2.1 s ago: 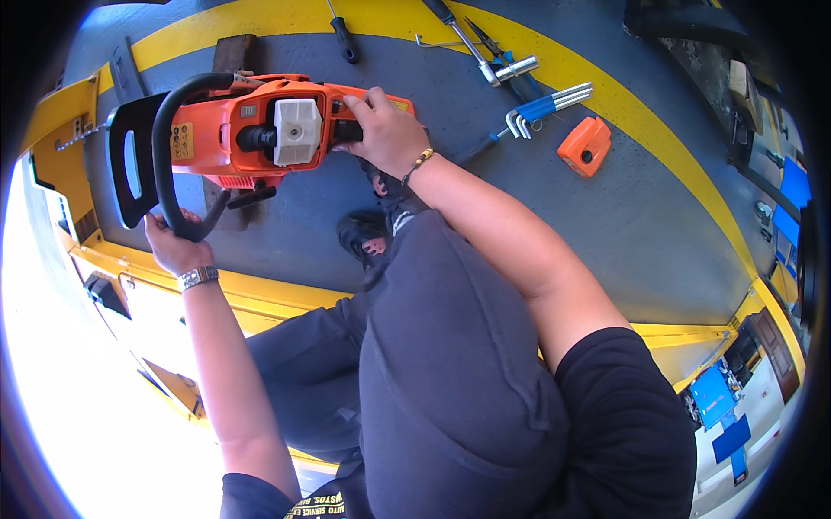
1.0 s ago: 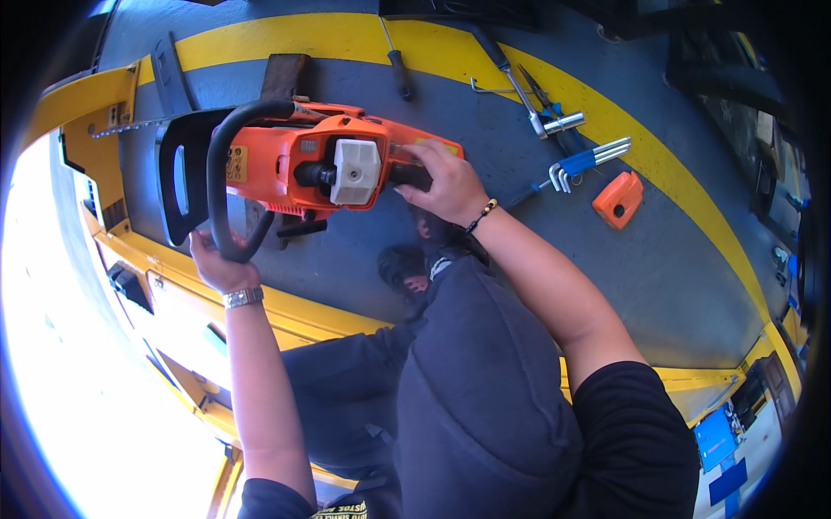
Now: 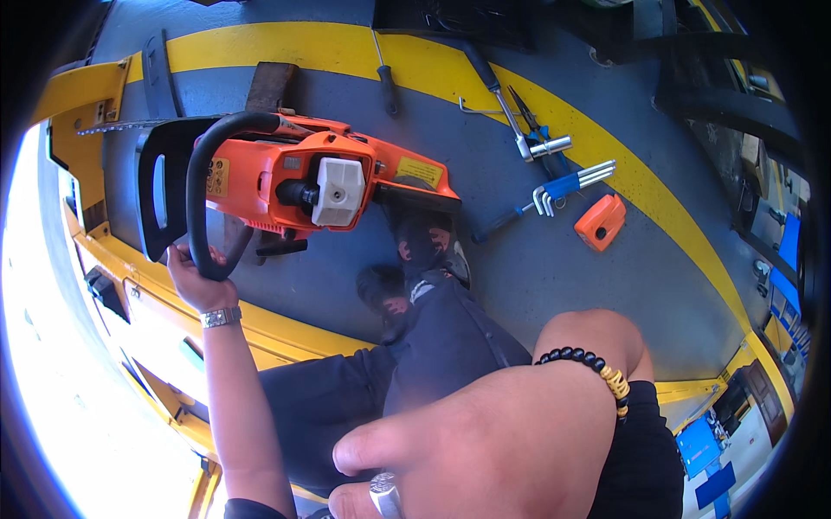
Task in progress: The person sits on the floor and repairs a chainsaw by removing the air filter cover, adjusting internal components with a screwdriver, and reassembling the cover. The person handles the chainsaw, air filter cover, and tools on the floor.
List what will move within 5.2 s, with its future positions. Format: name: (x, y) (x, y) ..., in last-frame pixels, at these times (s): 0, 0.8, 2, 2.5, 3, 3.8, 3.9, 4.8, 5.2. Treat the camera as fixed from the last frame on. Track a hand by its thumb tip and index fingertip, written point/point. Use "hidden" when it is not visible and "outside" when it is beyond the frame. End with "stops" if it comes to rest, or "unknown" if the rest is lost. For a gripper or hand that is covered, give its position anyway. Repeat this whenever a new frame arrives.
white air filter: (338, 192) (341, 184) (343, 190) (339, 194) (341, 183) (363, 208) (359, 216) (337, 253) (337, 253)
single silver hex key: (479, 110) (479, 110) (479, 110) (479, 110) (442, 115) (489, 185) (493, 184) (370, 204) (372, 214)
left hand: (166, 249)/(188, 248) (355, 214)/(346, 152) (328, 217)/(341, 161) (331, 249)/(337, 212) (345, 214)/(365, 177) (383, 258)/(397, 234) (379, 303)/(388, 284) (404, 236)/(386, 202) (399, 213)/(387, 187)
right hand: outside (606, 206)/(608, 197) (591, 171)/(590, 162) (555, 122)/(553, 113) (456, 128)/(453, 119) (493, 198)/(493, 191) (496, 193)/(495, 184) (402, 209)/(399, 187) (390, 227)/(372, 205)

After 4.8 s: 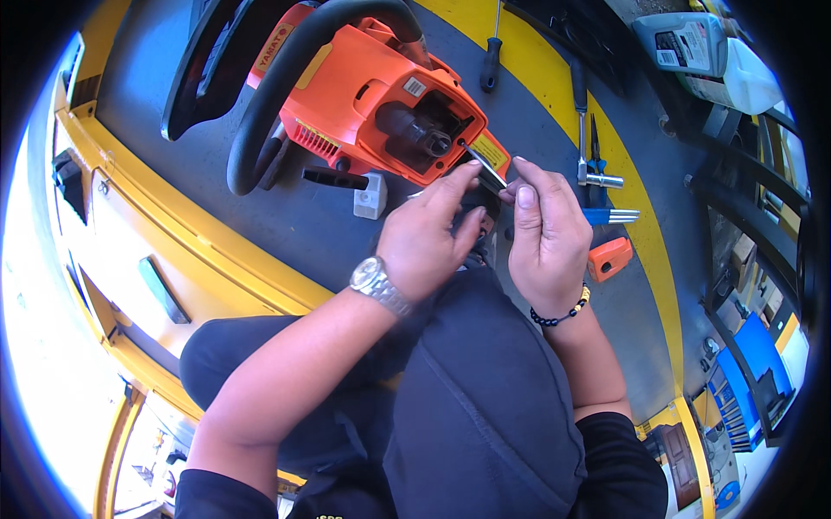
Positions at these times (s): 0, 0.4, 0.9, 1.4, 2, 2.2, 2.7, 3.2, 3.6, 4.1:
single silver hex key: (490, 170) (463, 169) (401, 126) (447, 127) (481, 143) (479, 146) (473, 151) (463, 152) (470, 177) (490, 155)
small black-handled tool: hidden hidden hidden hidden hidden hidden hidden (559, 17) (548, 49) (510, 125)
left hand: (481, 211)/(475, 170) (484, 187)/(479, 156) (473, 240)/(480, 177) (461, 239)/(463, 176) (450, 228)/(470, 182) (461, 250)/(493, 217) (461, 233)/(479, 200) (462, 240)/(496, 206) (497, 274)/(476, 248) (514, 252)/(526, 211)
right hand: (515, 188)/(514, 165) (495, 201)/(492, 172) (496, 202)/(482, 182) (483, 223)/(468, 209) (457, 208)/(461, 213) (445, 205)/(434, 177) (565, 16)/(564, 12) (560, 20)/(564, 13) (557, 59)/(572, 49) (515, 140)/(527, 121)

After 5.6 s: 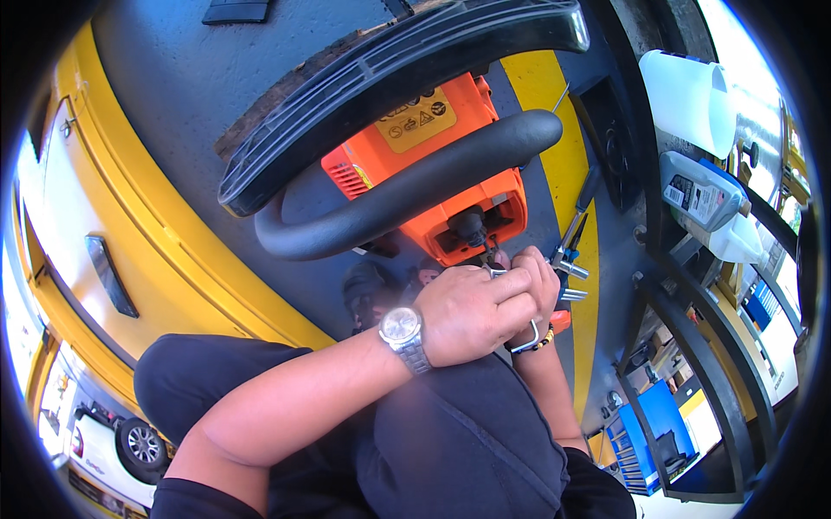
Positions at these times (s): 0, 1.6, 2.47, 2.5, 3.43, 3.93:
orange chainsaw: (444, 175) (366, 156) (441, 244) (449, 245) (454, 239) (438, 153)
single silver hex key: (526, 331) (544, 291) hidden hidden (537, 300) (502, 330)
left hand: (509, 318)/(531, 308) (532, 299)/(534, 287) (468, 366)/(503, 314) (471, 364)/(505, 314) (506, 328)/(503, 285) (489, 330)/(505, 309)
right hand: (492, 260)/(510, 276) (495, 249)/(503, 231) (473, 273)/(483, 239) (476, 278)/(486, 245) (487, 266)/(487, 249) (462, 245)/(474, 247)

